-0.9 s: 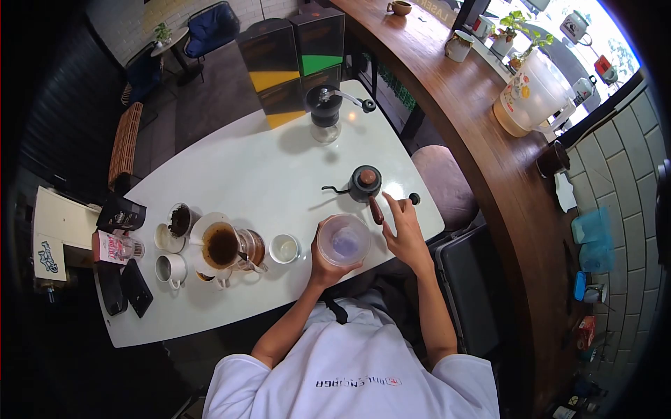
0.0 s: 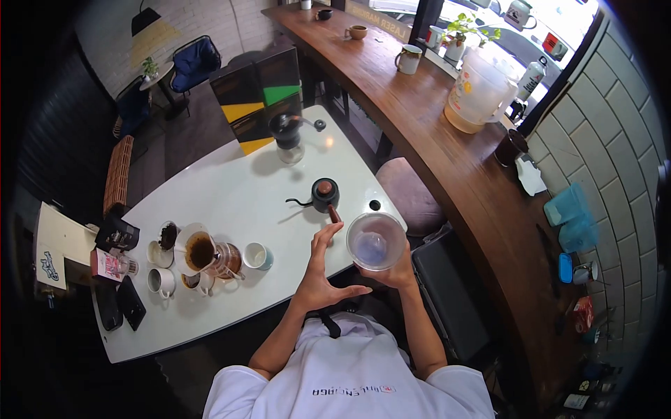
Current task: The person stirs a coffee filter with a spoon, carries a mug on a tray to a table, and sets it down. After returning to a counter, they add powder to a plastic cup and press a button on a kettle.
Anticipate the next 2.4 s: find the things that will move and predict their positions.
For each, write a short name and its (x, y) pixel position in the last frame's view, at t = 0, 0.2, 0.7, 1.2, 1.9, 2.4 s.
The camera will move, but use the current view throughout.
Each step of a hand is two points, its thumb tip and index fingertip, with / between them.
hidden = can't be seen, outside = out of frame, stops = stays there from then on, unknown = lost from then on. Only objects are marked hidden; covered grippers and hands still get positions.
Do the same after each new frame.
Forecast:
translucent plastic cup: (375, 242) (379, 252) (379, 278) (344, 295) (301, 311) (201, 342)
left hand: (368, 291)/(340, 225) (379, 294)/(347, 231) (381, 318)/(341, 267) (355, 336)/(303, 298) (306, 347)/(259, 306) (216, 369)/(177, 322)
right hand: (355, 268)/(370, 223) (363, 279)/(378, 228) (369, 307)/(371, 252) (343, 323)/(330, 270) (300, 333)/(287, 281) (208, 359)/(189, 315)

